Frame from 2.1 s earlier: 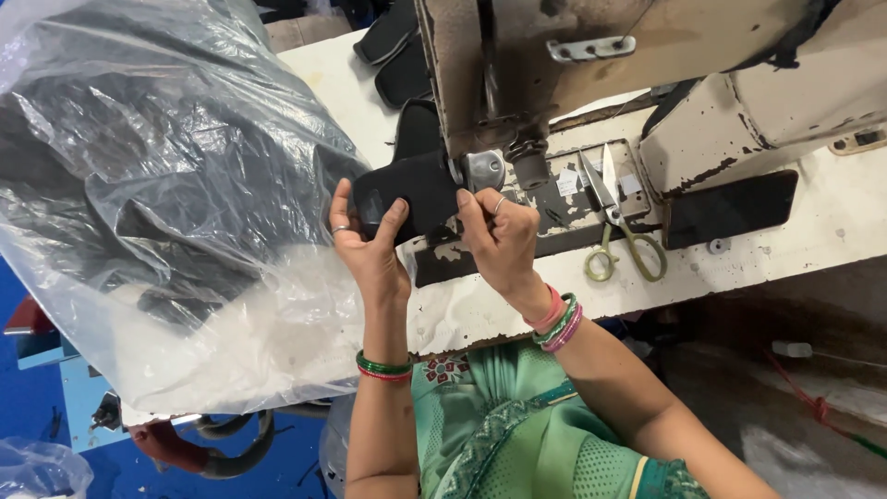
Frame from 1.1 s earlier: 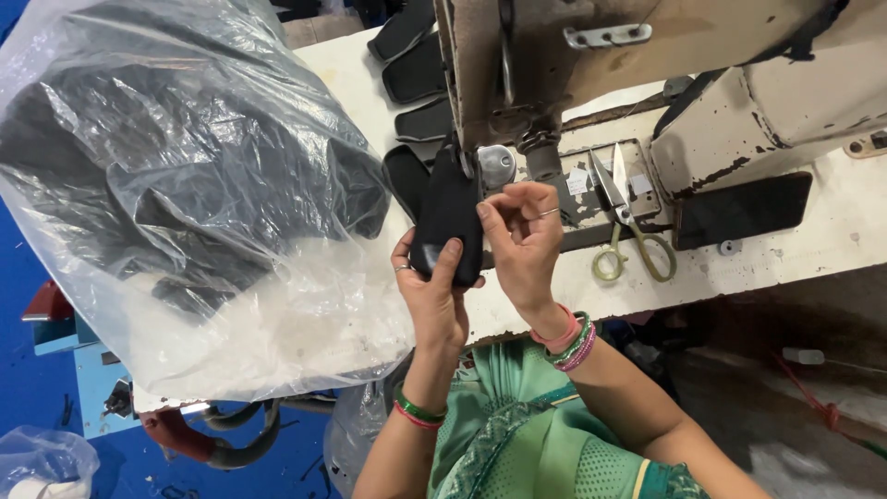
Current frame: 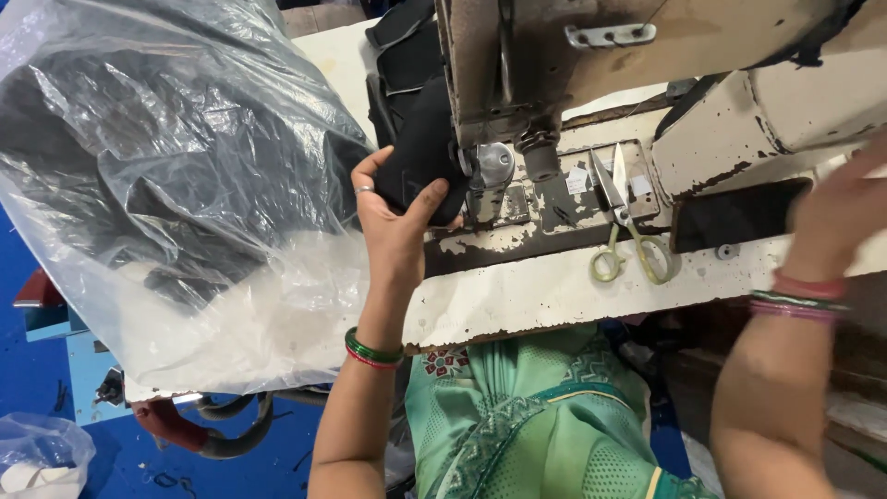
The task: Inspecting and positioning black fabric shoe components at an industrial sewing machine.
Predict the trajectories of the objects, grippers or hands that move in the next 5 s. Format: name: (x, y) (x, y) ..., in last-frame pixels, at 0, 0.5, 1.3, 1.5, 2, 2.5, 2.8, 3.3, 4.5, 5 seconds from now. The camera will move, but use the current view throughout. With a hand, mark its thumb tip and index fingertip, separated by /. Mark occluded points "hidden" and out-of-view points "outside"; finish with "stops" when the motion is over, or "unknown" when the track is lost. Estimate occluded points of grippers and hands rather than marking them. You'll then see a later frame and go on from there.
black fabric shoe tongue: (423, 159) (455, 172) stops
black fabric shoe tongue: hidden hidden hidden hidden (336, 366) (491, 381) (506, 363) (483, 347) (482, 192) (461, 166)
left hand: (443, 182)/(394, 152) (404, 347)/(421, 338) (340, 250)/(271, 242) (339, 287)/(283, 274) (326, 355)/(307, 347) (460, 423)/(499, 406) (444, 366)/(420, 313) (454, 329)/(439, 307) (474, 150)/(450, 130) (478, 201)/(461, 157)

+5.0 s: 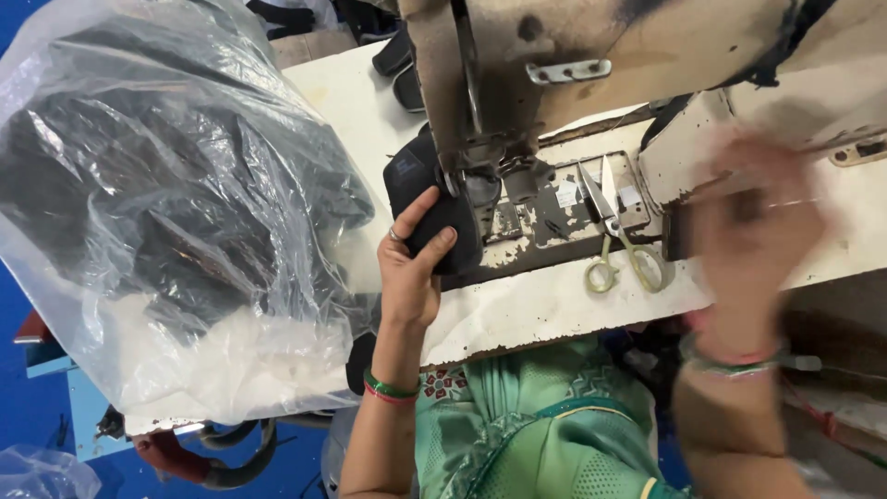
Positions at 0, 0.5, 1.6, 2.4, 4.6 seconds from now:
black fabric shoe tongue: (432, 201) (434, 197) (408, 213) (407, 212) (461, 153)
black fabric shoe tongue: (360, 363) (360, 363) (360, 363) (360, 363) (373, 344)
left hand: (451, 234)/(433, 192) (460, 242)/(436, 179) (450, 240)/(428, 201) (389, 230)/(337, 212) (354, 375)/(316, 356)
right hand: (714, 180)/(728, 154) (869, 151)/(876, 137) (466, 241)/(454, 237) (468, 214)/(464, 232) (490, 301)/(490, 288)

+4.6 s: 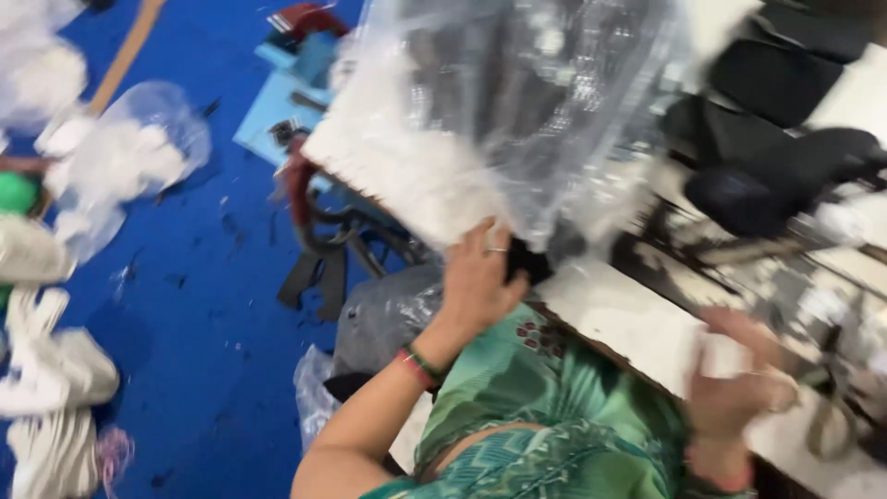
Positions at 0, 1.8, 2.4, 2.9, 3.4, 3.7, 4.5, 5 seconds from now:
black fabric shoe tongue: (527, 261) (800, 416) (806, 329) (804, 271) (796, 252) (798, 240) (832, 204) (816, 202)
left hand: (517, 271)/(508, 230) (852, 400)/(859, 383) (808, 284)/(816, 269) (825, 226)/(820, 210) (778, 295)/(777, 251) (792, 277)/(806, 219) (817, 267)/(858, 188) (822, 281)/(833, 176)
right hand: (706, 324)/(723, 316) (848, 461)/(860, 454) (802, 391)/(815, 392) (800, 325)/(825, 328) (797, 314)/(827, 315) outside (848, 401)/(874, 396) (784, 333)/(814, 315)

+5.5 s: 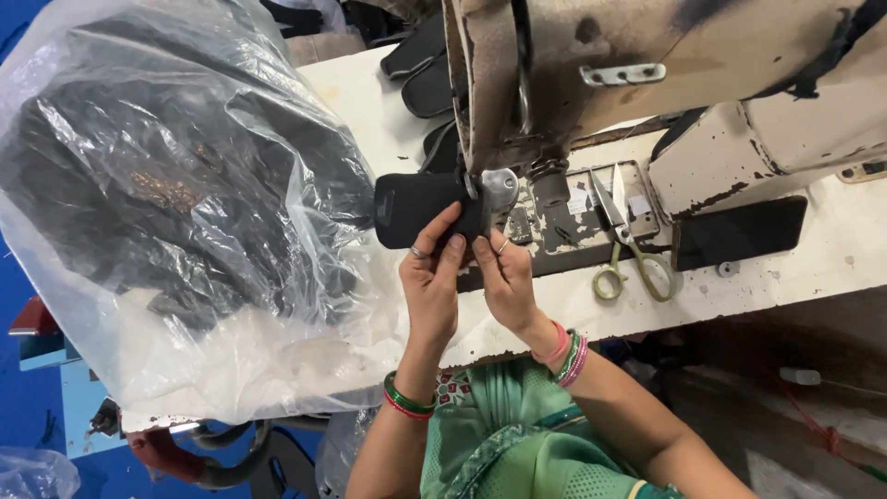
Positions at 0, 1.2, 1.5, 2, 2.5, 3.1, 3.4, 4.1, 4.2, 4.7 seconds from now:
black fabric shoe tongue: (430, 211) (456, 239) (455, 226) (436, 199) (438, 198) (446, 182) stops
black fabric shoe tongue: hidden hidden hidden hidden hidden hidden (351, 326) (380, 336) (367, 324) (481, 346)
left hand: (461, 239)/(458, 210) (460, 275)/(436, 250) (472, 269)/(428, 243) (452, 235)/(404, 208) (463, 258)/(423, 204) (350, 313)/(315, 288) (353, 339)/(340, 319) (381, 356)/(378, 338) (369, 357)/(360, 348) (460, 343)/(449, 316)
right hand: (478, 239)/(462, 245) (490, 235)/(488, 226) (500, 230)/(512, 217) (666, 195)/(671, 180) (825, 221)/(863, 199) (426, 393)/(411, 380) (405, 302)/(381, 279) (414, 297)/(396, 280) (424, 294)/(406, 281) (505, 359)/(512, 325)

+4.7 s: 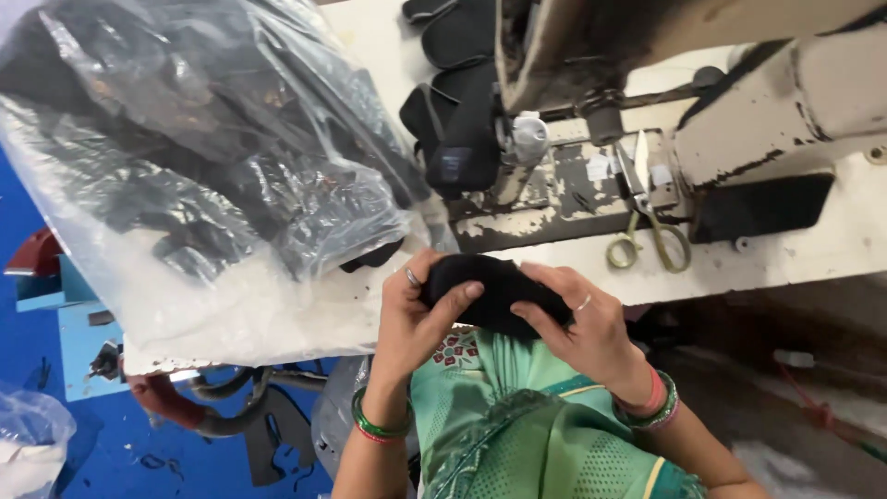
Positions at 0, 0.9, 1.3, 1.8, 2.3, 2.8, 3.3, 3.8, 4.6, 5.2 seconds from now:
black fabric shoe tongue: (496, 294) (515, 188) (512, 162) (498, 143) (504, 135) (492, 107) (477, 145) (468, 155) (480, 180) (496, 168)
left hand: (475, 290)/(465, 263) (486, 149)/(480, 144) (450, 133)/(416, 93) (499, 205)/(488, 157) (507, 204)/(490, 147) (502, 171)/(482, 115) (511, 206)/(473, 150) (496, 194)/(483, 161) (462, 226)/(434, 197) (499, 220)/(453, 197)
right hand: (519, 309)/(530, 274) (548, 229)/(568, 231) (523, 215)/(554, 211) (845, 145)/(884, 119) outside (573, 263)/(576, 246) (532, 237)/(528, 220) (511, 198)/(506, 201) (517, 189)/(505, 192) (530, 192)/(543, 168)

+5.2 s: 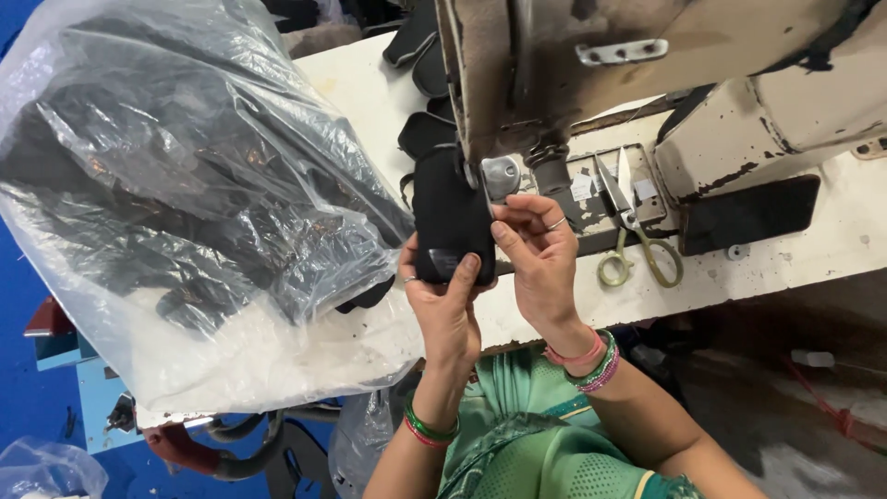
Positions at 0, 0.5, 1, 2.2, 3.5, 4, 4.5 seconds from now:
black fabric shoe tongue: (453, 218) (432, 183) (436, 176) stops
black fabric shoe tongue: hidden hidden hidden (378, 300) (489, 267) (483, 266) (510, 266)
left hand: (472, 257)/(428, 235) (451, 221)/(400, 195) (435, 277)/(421, 236) (405, 303)/(389, 292) (417, 427)/(411, 413) (479, 400)/(431, 290) (492, 240)/(475, 208)
right hand: (501, 226)/(512, 201) (809, 149)/(814, 136) (880, 144)/outside (431, 330)/(422, 313) (522, 293)/(521, 244) (525, 293)/(528, 246) (557, 282)/(565, 264)

